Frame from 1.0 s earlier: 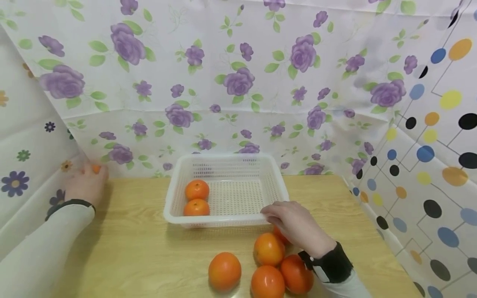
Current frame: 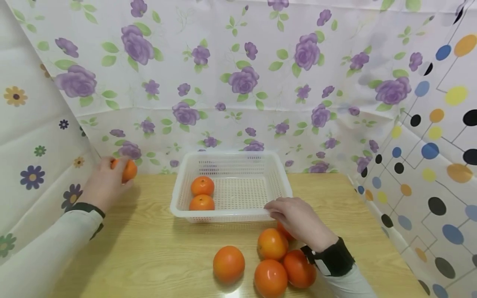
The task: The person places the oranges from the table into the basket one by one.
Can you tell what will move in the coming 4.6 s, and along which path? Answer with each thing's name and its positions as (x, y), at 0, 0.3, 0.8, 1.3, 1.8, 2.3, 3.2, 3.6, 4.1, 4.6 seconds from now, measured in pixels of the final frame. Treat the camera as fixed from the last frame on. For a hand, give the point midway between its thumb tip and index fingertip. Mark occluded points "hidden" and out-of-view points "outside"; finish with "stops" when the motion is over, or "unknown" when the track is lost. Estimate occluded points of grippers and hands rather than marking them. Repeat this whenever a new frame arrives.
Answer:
orange: (124, 170) (132, 169) (148, 168) (164, 169) (188, 174) (203, 179) (224, 187) (228, 191) (228, 195) (225, 199)
left hand: (131, 169) (138, 168) (153, 168) (168, 169) (192, 174) (206, 180) (227, 186) (230, 189) (230, 195) (226, 197)

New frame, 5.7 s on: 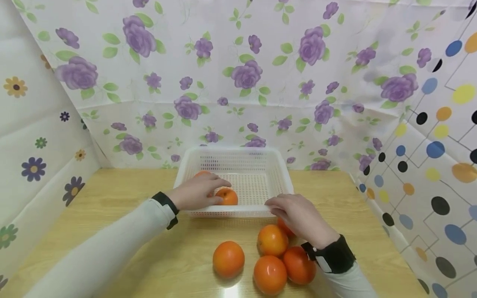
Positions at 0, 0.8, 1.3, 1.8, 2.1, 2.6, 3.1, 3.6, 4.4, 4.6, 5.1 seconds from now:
left hand: (224, 193) (210, 191) (205, 197) (203, 206) (201, 207) stops
right hand: (265, 208) (265, 208) (265, 207) (266, 207) (266, 207) (267, 206) (268, 205) (266, 210) (229, 252) (221, 259) (217, 264)

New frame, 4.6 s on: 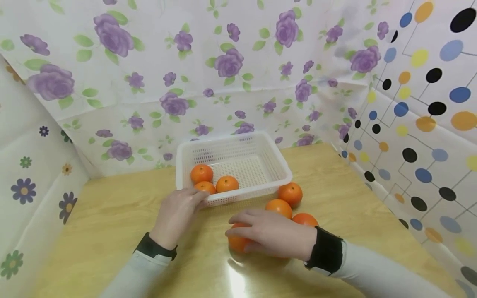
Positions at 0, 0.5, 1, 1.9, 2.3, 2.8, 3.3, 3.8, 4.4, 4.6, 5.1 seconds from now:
orange: (241, 238) (241, 238) (238, 240) (236, 242) (235, 240) (241, 222) (247, 192) (251, 169) (253, 164) (253, 166) (251, 175)
right hand: (233, 239) (230, 245) (232, 247) (229, 248) (228, 247) (235, 229) (240, 194) (244, 171) (245, 164) (245, 166) (244, 174)

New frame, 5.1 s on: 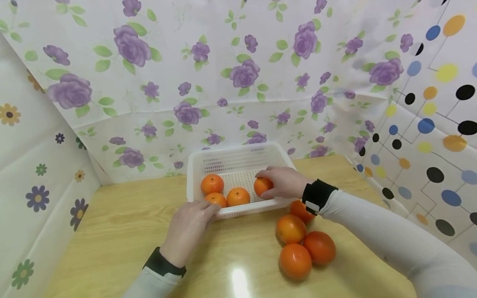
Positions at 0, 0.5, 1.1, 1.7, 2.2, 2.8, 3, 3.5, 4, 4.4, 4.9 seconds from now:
right hand: (255, 186) (252, 190) (253, 191) (252, 191) (253, 188) (256, 183) (258, 186) (264, 199) (275, 214) (286, 223) (299, 235)

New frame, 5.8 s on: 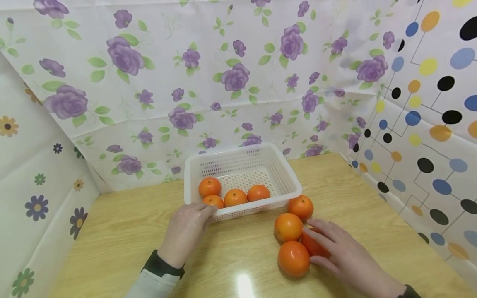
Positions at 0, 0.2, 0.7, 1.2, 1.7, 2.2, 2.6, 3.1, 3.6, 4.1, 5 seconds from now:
dark reddish orange: (317, 243) (317, 243) (317, 243) (317, 244) (317, 244) (317, 244) (320, 244) (325, 238) (325, 233) (320, 225) (311, 203)
right hand: (300, 242) (301, 243) (302, 245) (304, 246) (305, 245) (305, 245) (307, 246) (313, 239) (314, 235) (309, 226) (301, 206)

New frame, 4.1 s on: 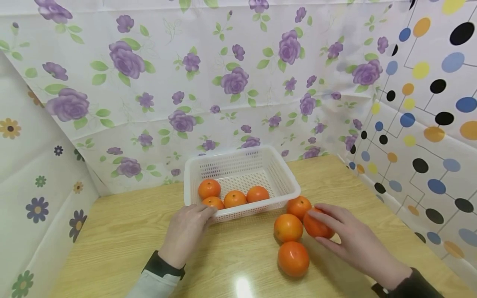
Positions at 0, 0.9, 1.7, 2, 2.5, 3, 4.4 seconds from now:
dark reddish orange: (319, 224) (310, 203) (296, 187) (294, 184) (287, 180) (283, 177) (267, 174)
right hand: (308, 226) (300, 206) (287, 191) (285, 187) (279, 181) (273, 179) (256, 176)

